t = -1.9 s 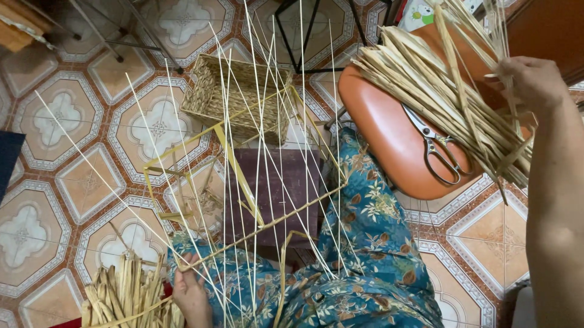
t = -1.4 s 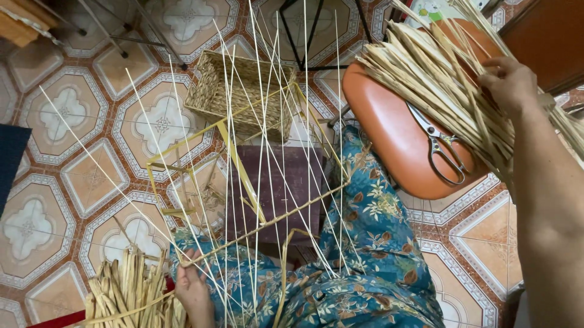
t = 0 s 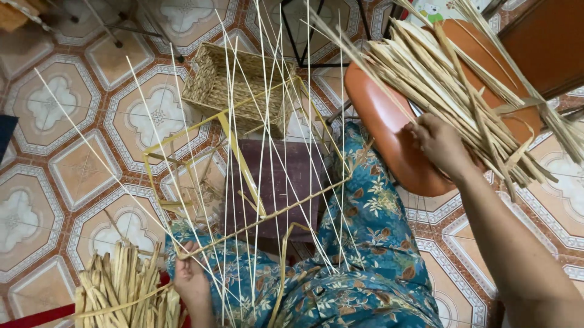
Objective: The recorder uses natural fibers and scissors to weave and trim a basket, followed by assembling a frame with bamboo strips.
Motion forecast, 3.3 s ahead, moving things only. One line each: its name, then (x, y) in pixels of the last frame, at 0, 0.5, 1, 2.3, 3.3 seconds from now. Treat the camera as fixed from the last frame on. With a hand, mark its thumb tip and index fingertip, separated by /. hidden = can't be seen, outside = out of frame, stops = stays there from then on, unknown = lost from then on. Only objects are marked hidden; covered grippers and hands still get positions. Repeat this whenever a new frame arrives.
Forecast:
yellow wire basket frame with white strips: (248, 171) (249, 169) (250, 170) (237, 171) (226, 186)
bundle of straight dried fibers: (449, 96) (476, 82) (479, 84) hidden hidden
few thin bamboo strips: (374, 77) (424, 61) (419, 87) (436, 181) (436, 181)
left hand: (195, 255)/(190, 243) (197, 254)/(192, 242) (197, 253)/(191, 242) (189, 243)/(186, 229) (204, 262)/(185, 242)
right hand: (420, 122)/(416, 128) (459, 108)/(462, 110) (457, 125)/(458, 127) (364, 173)/(358, 160) (365, 172)/(356, 162)

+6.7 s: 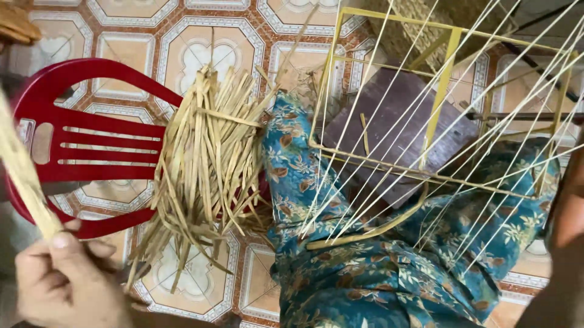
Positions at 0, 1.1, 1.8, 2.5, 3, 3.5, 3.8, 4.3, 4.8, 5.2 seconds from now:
yellow wire basket frame with white strips: (438, 108) (432, 123) (433, 116) (434, 115) (432, 111) (432, 111) (437, 112) (440, 107) (440, 109) (440, 114)
thick dried fiber strand: (36, 200) (513, 146) (441, 156) (421, 164) (390, 179) (361, 168) (337, 165) (349, 180) (349, 183) (344, 184)
left hand: (86, 231)/(99, 228) (327, 157)/(331, 162) (324, 152)/(328, 149) (298, 144)/(305, 146) (285, 142)/(288, 143) (300, 138)/(299, 145) (288, 140)/(293, 142) (345, 168)/(345, 149) (326, 163)/(328, 150) (312, 155)/(314, 150)

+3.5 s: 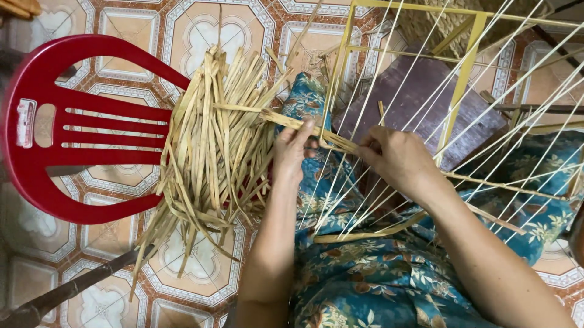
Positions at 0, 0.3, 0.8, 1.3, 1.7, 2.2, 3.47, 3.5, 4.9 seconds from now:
thick dried fiber strand: (374, 157) (349, 153) (361, 170) (361, 174) (355, 174) (356, 174) (350, 156) (350, 156) (364, 157)
left hand: (311, 123)/(310, 130) (298, 125)/(303, 127) (357, 157)/(357, 137) (336, 151)/(340, 138) (323, 142)/(325, 138) (339, 139)/(349, 130) (338, 138)/(342, 127) (339, 138)/(342, 125) (361, 134)/(354, 128)
right hand: (359, 150)/(367, 150) (353, 158)/(358, 154) (390, 184)/(397, 153) (398, 167)/(390, 163) (345, 140)/(340, 129) (372, 147)/(382, 129) (360, 143)/(358, 128) (360, 144)/(357, 131) (368, 181)/(381, 167)

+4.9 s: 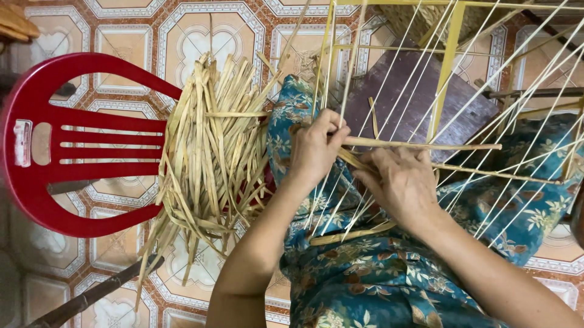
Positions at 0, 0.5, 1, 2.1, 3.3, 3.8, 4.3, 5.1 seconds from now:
yellow wire basket frame with white strips: (443, 87) (444, 89) (441, 90) (421, 89) (434, 84) (435, 84) (435, 77) (447, 79)
long flat dried fiber strand: hidden hidden hidden hidden (382, 145) (462, 214) (469, 192) (481, 158)
left hand: (347, 130)/(340, 125) (350, 143)/(347, 143) (348, 144)/(351, 138) (228, 138)/(215, 141) (292, 183)/(298, 173) (334, 143)/(334, 134) (351, 136)/(347, 132) (352, 148)/(347, 145)
right hand: (356, 177)/(368, 162) (385, 143)/(380, 115) (355, 153)/(358, 131) (378, 162)/(373, 150) (451, 126)/(438, 113) unknown

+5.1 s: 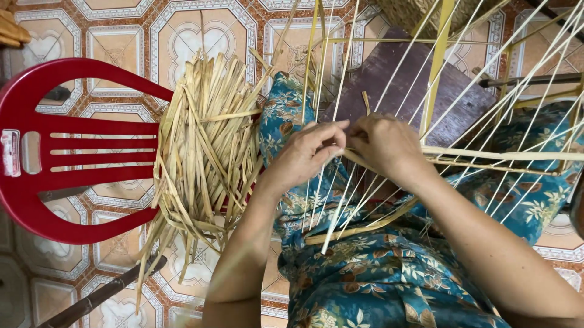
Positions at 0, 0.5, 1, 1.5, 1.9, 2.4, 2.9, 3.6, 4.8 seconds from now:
thick dried fiber strand: (354, 157) (360, 155) (364, 150) (365, 153) (369, 156) (367, 154) (367, 154) (376, 165) (376, 168)
long flat dried fiber strand: (474, 154) (490, 164) (491, 199) (549, 253) (521, 223) (498, 226) (484, 222) (443, 85) (488, 102)
left hand: (343, 149)/(338, 146) (353, 137)/(355, 124) (354, 137)/(352, 138) (357, 141)/(359, 141) (366, 128)/(368, 136) (369, 128)/(366, 119) (366, 128)/(366, 125) (366, 141)/(366, 142) (371, 128)/(376, 139)
right hand: (345, 140)/(356, 137) (391, 167)/(393, 156) (381, 131)/(388, 136) (362, 136)/(364, 128) (394, 151)/(400, 142) (372, 165)/(384, 154) (374, 158)/(376, 150) (395, 128)/(394, 133) (426, 133)/(397, 87)

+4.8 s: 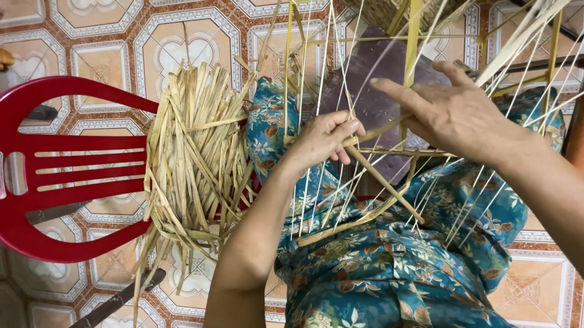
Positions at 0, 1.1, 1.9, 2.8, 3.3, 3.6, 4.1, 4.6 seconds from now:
thick dried fiber strand: (363, 162) (379, 152) (374, 153) (371, 151) (380, 153) stops
long flat dried fiber strand: (465, 91) (507, 174) (512, 205) (514, 212) (476, 113) (425, 66) (483, 102) (519, 121)
left hand: (356, 123)/(361, 134) (374, 143)/(374, 142) (367, 142)/(376, 138) (364, 129)/(363, 119) (386, 149)/(385, 145) (373, 136)/(371, 138) (384, 143)/(385, 138) (385, 134)/(385, 142)
right hand: (409, 125)/(377, 81) (409, 140)/(407, 137) (389, 145)/(391, 122) (410, 172)/(419, 162) (428, 151)/(431, 144) (417, 129)/(417, 124) (400, 114)/(398, 111) (451, 154)/(407, 139)

